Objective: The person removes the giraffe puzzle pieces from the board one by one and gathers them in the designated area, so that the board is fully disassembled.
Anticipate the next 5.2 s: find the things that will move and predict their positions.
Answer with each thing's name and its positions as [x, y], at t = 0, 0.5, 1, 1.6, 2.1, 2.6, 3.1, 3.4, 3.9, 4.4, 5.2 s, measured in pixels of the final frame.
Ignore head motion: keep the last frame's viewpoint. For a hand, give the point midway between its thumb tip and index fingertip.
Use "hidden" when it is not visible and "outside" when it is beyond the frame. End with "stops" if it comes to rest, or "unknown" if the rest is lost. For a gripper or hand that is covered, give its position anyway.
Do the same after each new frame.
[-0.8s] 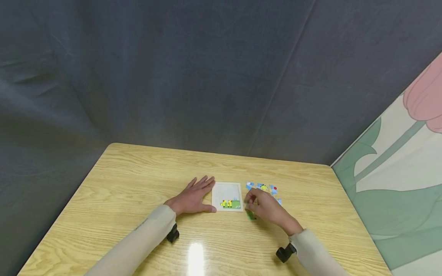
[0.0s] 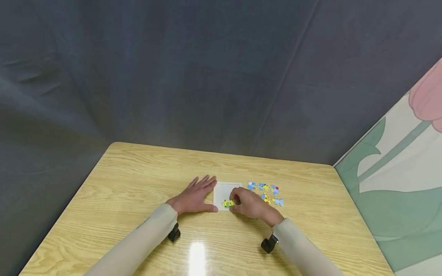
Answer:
yellow and green giraffe-legs puzzle piece: [228, 203] [228, 203] [228, 203] [240, 202] [262, 206] [268, 214] stops
right hand: [235, 206] [235, 205] [237, 202] [251, 201] [273, 205] [277, 213] [276, 209] [268, 203] [244, 203] [241, 207] [250, 201]

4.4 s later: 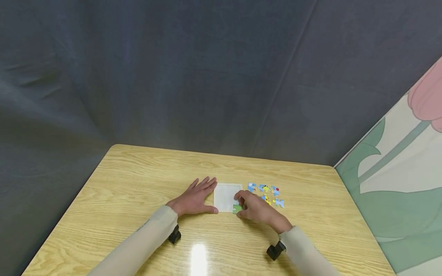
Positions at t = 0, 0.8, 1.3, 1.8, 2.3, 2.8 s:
green corner puzzle piece: [238, 208] [244, 205] [266, 205] [283, 212] stops
right hand: [241, 208] [250, 202] [272, 202] [288, 208] [288, 211] [285, 211]

